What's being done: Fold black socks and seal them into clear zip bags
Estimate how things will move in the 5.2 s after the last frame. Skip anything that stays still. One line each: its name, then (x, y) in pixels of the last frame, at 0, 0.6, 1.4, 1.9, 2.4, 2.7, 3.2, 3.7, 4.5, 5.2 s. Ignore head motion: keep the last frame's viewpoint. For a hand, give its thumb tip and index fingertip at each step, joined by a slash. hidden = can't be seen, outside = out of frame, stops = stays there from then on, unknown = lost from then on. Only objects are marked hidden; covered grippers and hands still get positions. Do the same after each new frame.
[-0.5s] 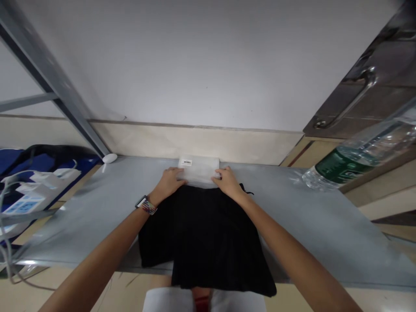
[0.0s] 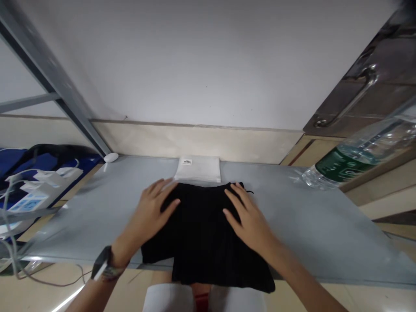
black fabric garment: (205, 230) (205, 230) (205, 230) (205, 230) (205, 230) (205, 230) (205, 230) (204, 231) (220, 231) (224, 233)
left hand: (177, 198)/(179, 182) (183, 227)/(189, 204) (130, 217)/(133, 203) (130, 217)/(132, 204) (131, 218)/(132, 205) (134, 219)/(136, 213) (151, 221)/(149, 222) (157, 220)/(146, 220) (198, 259)/(220, 238) (217, 272)/(222, 238)
right hand: (226, 206)/(223, 186) (221, 224)/(221, 201) (263, 223)/(252, 203) (263, 222)/(251, 203) (261, 221)/(250, 204) (264, 218)/(255, 206) (192, 196)/(184, 194) (167, 190)/(168, 188) (221, 187)/(213, 192) (221, 191)/(208, 193)

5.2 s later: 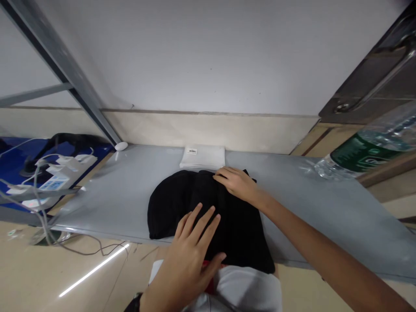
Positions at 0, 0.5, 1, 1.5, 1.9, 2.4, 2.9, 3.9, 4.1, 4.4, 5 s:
black fabric garment: (226, 218) (222, 216) (222, 216) (222, 217) (224, 202) (220, 192) (223, 192) (221, 191) (223, 192) (227, 193) (213, 188)
left hand: (217, 250)/(223, 220) (193, 251)/(211, 235) (181, 246)/(206, 236) (181, 238)/(203, 235) (195, 198)/(203, 198) (199, 175)/(196, 174) (208, 200)/(216, 185) (196, 177)/(196, 171) (209, 194)/(214, 182) (222, 219)/(228, 199) (216, 220)/(217, 204)
right hand: (225, 178)/(212, 180) (237, 240)/(227, 227) (267, 243)/(254, 242) (272, 247)/(258, 245) (266, 205)/(261, 200) (247, 176)/(245, 173) (244, 195)/(238, 183) (247, 179)/(246, 176) (243, 187)/(244, 183) (242, 194)/(243, 189) (216, 180)/(219, 171)

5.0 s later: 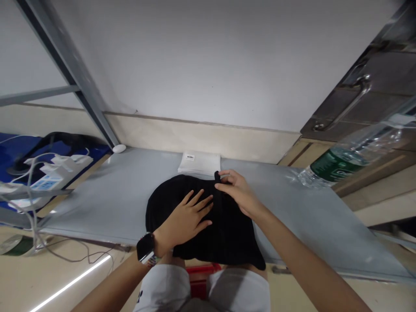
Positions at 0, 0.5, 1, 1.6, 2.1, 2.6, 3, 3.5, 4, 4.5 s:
black fabric garment: (209, 192) (198, 201) (192, 201) (201, 197) (201, 192) (209, 189) (218, 178) (248, 172) (230, 168) (217, 169)
left hand: (212, 223)/(214, 207) (210, 227)/(208, 215) (182, 202)/(180, 209) (193, 194)/(185, 196) (191, 195)/(181, 192) (213, 195)/(209, 186) (220, 180)/(213, 172) (199, 172)/(202, 170) (202, 168)/(203, 171) (202, 163)/(206, 165)
right hand: (215, 184)/(217, 176) (189, 191)/(191, 182) (193, 190)/(191, 181) (207, 196)/(217, 203) (210, 193)/(217, 194) (215, 180)/(214, 176) (237, 182)/(221, 181) (243, 171)/(248, 169) (228, 168)/(228, 167) (218, 171)/(217, 168)

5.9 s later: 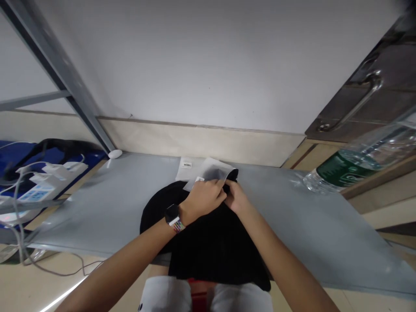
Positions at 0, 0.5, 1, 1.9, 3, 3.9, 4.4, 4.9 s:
black fabric garment: (221, 178) (217, 179) (212, 181) (215, 188) (210, 184) (219, 189) (213, 191) (208, 193)
clear zip bag with barcode label: (211, 174) (214, 175) (214, 182) (219, 188) (212, 184) (219, 187) (213, 189) (209, 192)
left hand: (221, 190)/(221, 189) (226, 193)/(225, 197) (215, 170)/(212, 168) (221, 180)/(219, 179) (206, 173)/(208, 174) (207, 176)/(205, 172) (208, 179)/(205, 174) (205, 180)/(202, 182)

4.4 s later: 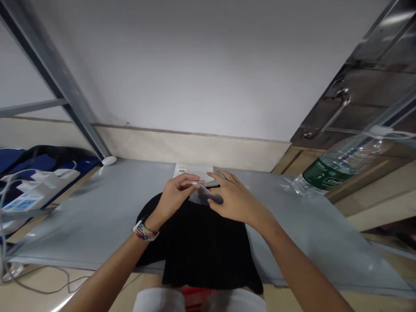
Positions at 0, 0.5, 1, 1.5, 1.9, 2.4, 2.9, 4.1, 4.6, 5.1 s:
black fabric garment: (207, 196) (202, 198) (205, 194) (210, 194) (217, 182) (221, 205) (222, 205) (249, 180) stops
clear zip bag with barcode label: (207, 194) (203, 197) (205, 193) (209, 194) (218, 182) (222, 206) (224, 206) (251, 180) stops
left hand: (202, 185)/(200, 180) (199, 185)/(196, 187) (185, 180)/(180, 183) (192, 192)/(187, 185) (207, 178)/(203, 172) (220, 200)/(220, 183) (212, 204)/(215, 190) (162, 209)/(164, 200) (146, 217)/(142, 223) (143, 231)/(139, 239)
right hand: (211, 199)/(209, 201) (198, 185)/(198, 190) (231, 182)/(233, 187) (234, 187)/(240, 191) (240, 198)/(244, 205) (235, 206)/(233, 209) (235, 203)/(232, 209) (219, 190)/(218, 195) (208, 204)/(204, 202) (191, 194)/(186, 195)

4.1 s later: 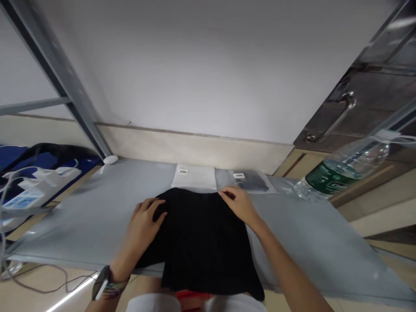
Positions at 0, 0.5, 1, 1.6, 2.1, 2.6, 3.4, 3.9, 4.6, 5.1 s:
black fabric garment: (202, 238) (198, 238) (198, 239) (200, 241) (208, 246) (220, 243) (216, 245) (214, 241) (215, 228) (214, 211)
left hand: (162, 209)/(165, 200) (146, 217)/(142, 223) (143, 231)/(139, 239) (154, 236)/(150, 230) (169, 245)/(176, 234) (192, 265)/(209, 260) (179, 281)/(198, 255) (182, 267)/(190, 261) (175, 253)/(189, 247) (188, 192)/(190, 189)
right hand: (220, 191)/(220, 196) (209, 205)/(204, 203) (191, 195)/(187, 196) (168, 198)/(158, 203) (190, 189)/(186, 193) (209, 195)/(200, 197) (201, 226)/(194, 207) (243, 291)/(230, 273) (256, 256)/(247, 254) (233, 192)/(231, 189)

